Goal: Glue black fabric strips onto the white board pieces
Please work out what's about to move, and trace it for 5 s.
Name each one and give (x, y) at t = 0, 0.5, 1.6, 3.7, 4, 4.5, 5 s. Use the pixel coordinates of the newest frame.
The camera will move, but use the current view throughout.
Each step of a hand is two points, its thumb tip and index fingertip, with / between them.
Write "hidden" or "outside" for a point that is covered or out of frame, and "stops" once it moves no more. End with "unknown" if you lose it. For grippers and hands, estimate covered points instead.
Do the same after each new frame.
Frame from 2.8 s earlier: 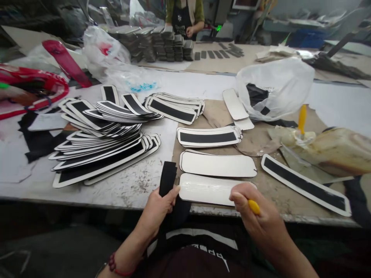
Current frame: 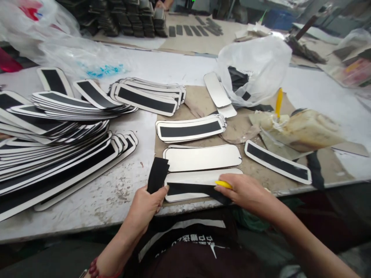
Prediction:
yellow-handled glue brush: (231, 187) (253, 180) (266, 178) (264, 195) (272, 195) (268, 202) (261, 196)
bundle of black fabric strips: (157, 178) (160, 180) (161, 179) (145, 194) (138, 192) (142, 189) (141, 183)
white board piece: (203, 185) (203, 185) (203, 185) (205, 191) (207, 193) (211, 194) (203, 186)
black fabric strip: (200, 190) (204, 185) (206, 185) (204, 190) (207, 192) (211, 194) (202, 186)
left hand: (171, 184)/(159, 199) (175, 186)/(164, 203) (175, 186)/(162, 206) (166, 195)/(159, 193) (161, 193)/(158, 188) (169, 194)/(161, 189) (162, 185)/(159, 181)
right hand: (216, 185)/(221, 190) (234, 174)/(240, 177) (251, 170)/(254, 176) (248, 186)/(258, 196) (256, 181)/(259, 193) (257, 178)/(254, 187) (255, 173)/(252, 188)

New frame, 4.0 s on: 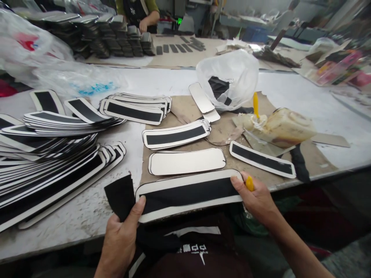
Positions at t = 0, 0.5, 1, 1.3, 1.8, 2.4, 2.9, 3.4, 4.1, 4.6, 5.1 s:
yellow-handled glue brush: (249, 189) (246, 197) (241, 192) (239, 184) (235, 159) (232, 176) (193, 195) (240, 185) (242, 193) (234, 193) (174, 200)
bundle of black fabric strips: (122, 199) (125, 196) (126, 190) (130, 186) (126, 160) (137, 193) (145, 197) (144, 197) (136, 197) (144, 194) (142, 203)
white board piece: (190, 194) (194, 195) (187, 189) (192, 181) (186, 160) (183, 161) stops
black fabric strip: (190, 194) (194, 195) (187, 188) (191, 180) (186, 160) stops
left hand: (145, 198)/(144, 195) (152, 198)/(146, 195) (147, 191)/(145, 188) (144, 185)/(143, 192) (145, 160)/(138, 171) (150, 195)/(149, 201) (155, 202)/(151, 220) (155, 201)/(151, 222) (149, 200)/(147, 205) (153, 199)/(152, 209) (157, 214)/(160, 237)
right hand: (234, 178)/(239, 189) (234, 175)/(235, 184) (234, 170)/(234, 186) (223, 169)/(231, 179) (218, 151)/(228, 161) (235, 165)/(222, 173) (187, 188)/(191, 192) (233, 180)/(234, 185) (226, 187)/(227, 190) (222, 187)/(225, 192) (154, 207)/(165, 210)

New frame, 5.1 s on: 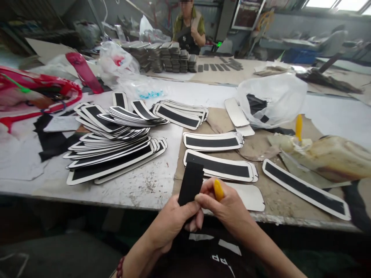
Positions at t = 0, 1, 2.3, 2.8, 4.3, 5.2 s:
yellow-handled glue brush: (218, 192) (297, 209) (257, 198) (272, 197) (272, 194) (280, 216)
bundle of black fabric strips: (191, 186) (173, 191) (185, 177) (186, 179) (186, 178) (183, 179)
white board piece: (233, 195) (233, 195) (233, 195) (233, 195) (227, 189) (228, 196)
black fabric strip: hidden (276, 206) (220, 196) (219, 193) (223, 193) (227, 200)
left hand: (203, 198)/(203, 218) (189, 197)/(186, 200) (195, 185)/(186, 199) (197, 187)/(187, 203) (197, 186)/(187, 202) (193, 189)/(181, 202)
right hand: (202, 192)/(208, 198) (254, 198)/(264, 209) (240, 194)/(245, 202) (254, 187)/(258, 191) (259, 190)/(265, 202) (263, 198)/(271, 212)

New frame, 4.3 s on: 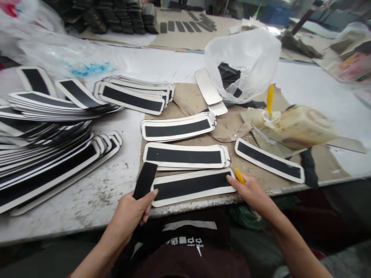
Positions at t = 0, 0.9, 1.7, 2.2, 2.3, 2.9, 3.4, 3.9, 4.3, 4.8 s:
yellow-handled glue brush: (241, 178) (247, 200) (245, 207) (244, 206) (242, 206) (232, 132) (228, 123) (224, 116) (219, 150) (218, 151)
bundle of black fabric strips: (145, 183) (140, 186) (127, 192) (128, 193) (123, 191) (115, 136) (123, 123) (126, 109) (111, 100) (113, 112)
white board piece: (193, 186) (196, 193) (187, 198) (192, 200) (191, 199) (182, 142) (181, 136) (176, 128) (172, 116) (172, 126)
black fabric strip: (193, 186) (198, 192) (187, 198) (193, 199) (192, 199) (183, 144) (181, 137) (176, 129) (172, 116) (172, 126)
left hand: (159, 189)/(146, 213) (154, 194)/(138, 215) (147, 202)/(145, 198) (149, 202)/(146, 205) (144, 200)/(136, 209) (134, 139)/(129, 147) (138, 127)/(125, 140) (142, 118)/(132, 128) (135, 112)/(121, 119) (135, 118)/(125, 125)
right hand: (228, 176)/(235, 186) (232, 186)/(239, 196) (235, 186)/(238, 198) (233, 183)/(233, 192) (233, 181)/(231, 187) (220, 119)/(218, 131) (211, 113)/(216, 122) (219, 113)/(220, 119) (199, 167)/(197, 149) (201, 164)/(202, 153)

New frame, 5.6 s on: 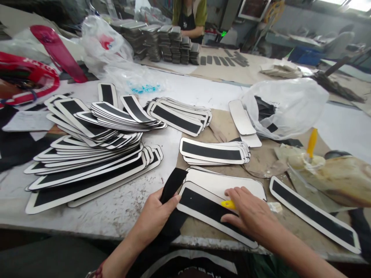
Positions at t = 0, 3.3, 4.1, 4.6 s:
yellow-handled glue brush: (249, 206) (262, 203) (259, 204) (289, 211)
white board piece: (216, 214) (219, 154) stops
black fabric strip: (216, 214) (219, 154) stops
right hand: (226, 215)/(226, 200) (259, 195)/(251, 196) (253, 199)/(252, 200) (281, 206)/(279, 206)

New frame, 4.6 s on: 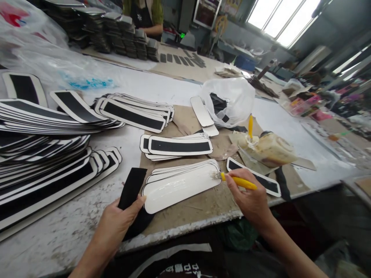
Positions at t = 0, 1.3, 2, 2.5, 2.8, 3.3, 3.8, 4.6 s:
yellow-handled glue brush: (234, 180) (262, 205) (221, 210) (219, 208) (230, 208) (261, 185) (167, 184) (164, 185)
bundle of black fabric strips: (132, 191) hidden (188, 211) (190, 207) (194, 210) (141, 228) (133, 192) (138, 187)
black fabric strip: hidden hidden hidden (205, 204) (215, 191) (251, 216) (176, 199) (176, 198)
right hand: (229, 178)/(227, 178) (243, 199)/(235, 203) (201, 212)/(203, 219) (201, 209)/(208, 220) (211, 199)/(217, 208) (235, 177)/(239, 178) (158, 194)/(166, 194) (159, 194)/(166, 190)

